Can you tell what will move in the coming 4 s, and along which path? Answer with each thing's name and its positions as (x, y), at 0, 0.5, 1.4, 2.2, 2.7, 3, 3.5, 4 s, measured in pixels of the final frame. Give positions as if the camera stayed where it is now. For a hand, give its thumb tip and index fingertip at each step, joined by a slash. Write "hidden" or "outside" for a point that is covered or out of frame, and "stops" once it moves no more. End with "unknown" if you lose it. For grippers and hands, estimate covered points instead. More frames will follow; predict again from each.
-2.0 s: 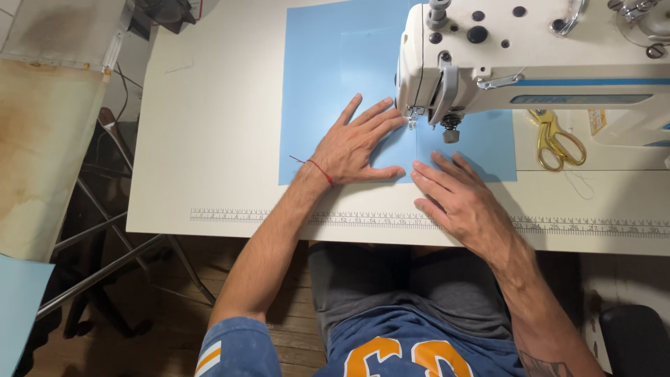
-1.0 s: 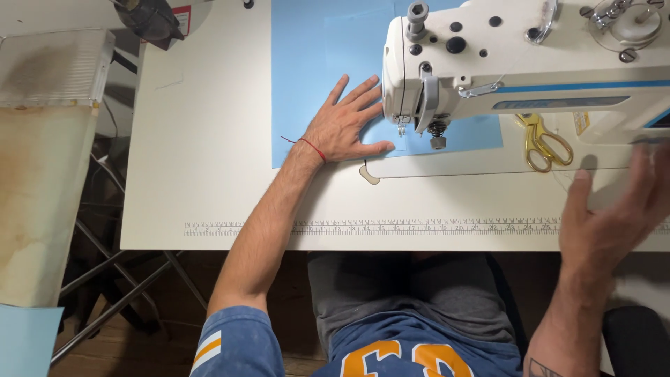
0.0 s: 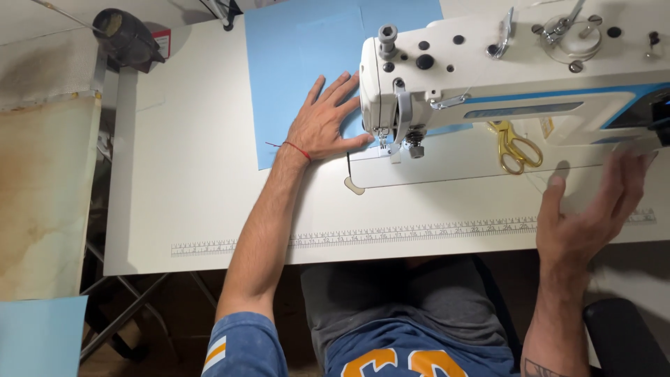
light blue fabric sheet with sewn-on panel: (345, 54) (334, 66) (252, 209) (260, 199) (269, 205) (268, 203) (262, 203) (268, 211)
gold-handled scissors: (506, 134) (509, 158) (417, 246) (340, 216) (273, 235) (260, 219) (239, 211) (246, 188)
left hand: (373, 138)/(371, 97) (325, 118)/(329, 90) (294, 253)/(260, 235) (189, 206)/(179, 193) (195, 225)/(207, 212) (192, 220)/(191, 223) (191, 220)/(192, 222) (221, 261)/(218, 267)
right hand: (565, 176)/(615, 156) (519, 186)/(534, 200) (435, 275)/(415, 270) (355, 217)/(349, 228) (304, 269)/(305, 233) (292, 239)/(295, 207) (270, 226)/(273, 203) (270, 209)/(280, 188)

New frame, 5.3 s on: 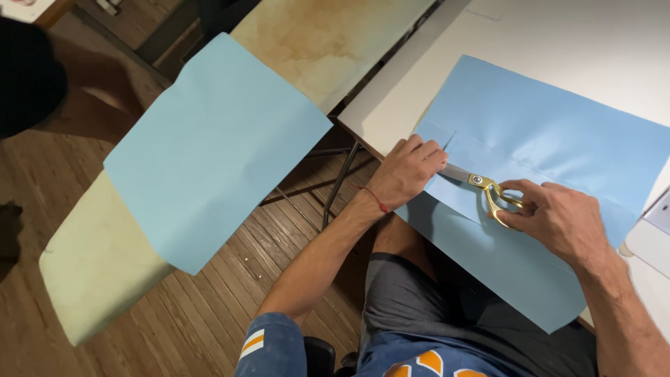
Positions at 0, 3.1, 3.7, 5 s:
light blue fabric sheet with sewn-on panel: (529, 180) (486, 218) (537, 203) (501, 177)
gold-handled scissors: (479, 181) hidden (580, 201) outside
left hand: (440, 160)/(438, 165) (303, 369)/(291, 339) (421, 186)/(397, 169) (459, 150)/(440, 122)
right hand: (501, 214)/(504, 192) (538, 246)/(517, 198) (602, 260)/(604, 239) outside/(635, 318)

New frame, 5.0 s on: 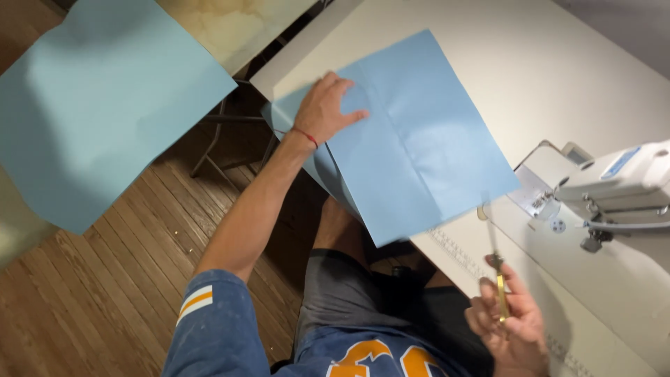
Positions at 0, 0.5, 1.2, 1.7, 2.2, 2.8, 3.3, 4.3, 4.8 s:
light blue fabric sheet with sewn-on panel: (403, 141) (410, 152) (405, 131) (421, 139) (442, 126) (433, 125) stops
gold-handled scissors: (498, 270) (446, 206) (436, 204) (497, 344) (501, 258) (464, 230) (452, 219) (434, 202) (460, 252)
left hand: (367, 113)/(352, 85) (378, 108)/(381, 102) (369, 69)/(359, 41) (412, 187)/(423, 179) (405, 178)/(413, 160) (411, 182)/(414, 168) (409, 166)/(410, 161) (417, 172)/(407, 172) (448, 154)/(439, 156)
right hand: (502, 321)/(485, 260) (426, 230)/(418, 226) (421, 232)/(419, 236) (504, 375)/outside (480, 296)/(482, 265) (453, 263)/(472, 260) (446, 252)/(471, 255) (433, 237)/(449, 218) (467, 290)/(474, 287)

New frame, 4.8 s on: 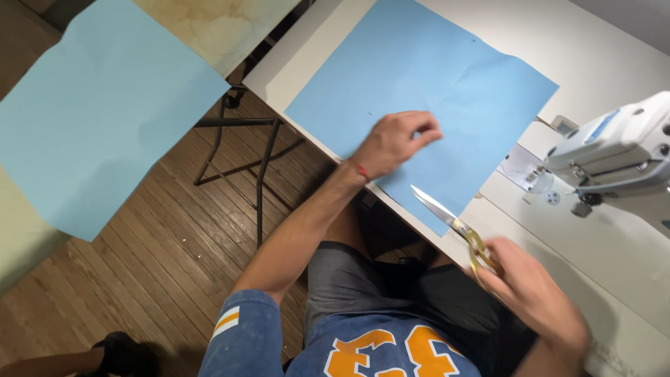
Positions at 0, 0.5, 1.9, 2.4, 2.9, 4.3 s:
gold-handled scissors: (463, 228) (539, 249) hidden hidden hidden hidden
left hand: (443, 133)/(435, 137) (463, 137)/(474, 133) outside outside outside outside
right hand: (473, 267)/(480, 264) (526, 278)/(556, 256) unknown

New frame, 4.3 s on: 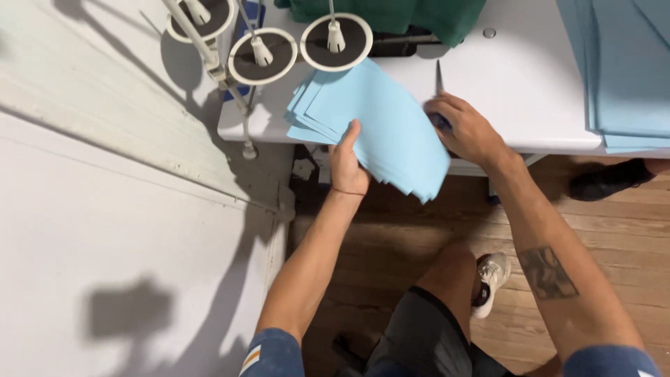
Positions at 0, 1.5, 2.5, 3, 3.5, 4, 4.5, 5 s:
small blue-handled scissors: (440, 103) (480, 49) (483, 54) (483, 54) (483, 54) hidden hidden hidden
left hand: (365, 120)/(349, 118) (462, 278)/(464, 267) outside (509, 193)/(566, 210) outside outside outside outside
right hand: (431, 127)/(425, 111) (500, 50)/(501, 45) outside outside outside outside outside outside

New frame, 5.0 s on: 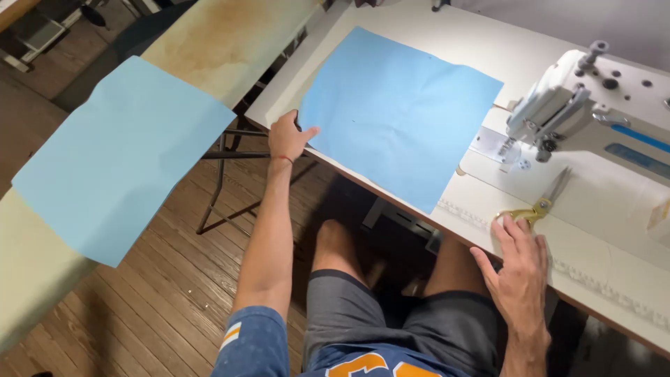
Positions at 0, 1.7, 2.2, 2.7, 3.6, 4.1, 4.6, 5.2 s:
light blue fabric sheet with sewn-on panel: (400, 113) (371, 207) (276, 183) (137, 129) (149, 98) (168, 148) (134, 152) (53, 127)
left hand: (319, 124)/(294, 110) (275, 272)/(286, 228) (210, 239)/(176, 204) unknown
right hand: (476, 250)/(495, 225) (381, 196)/(362, 191) unknown

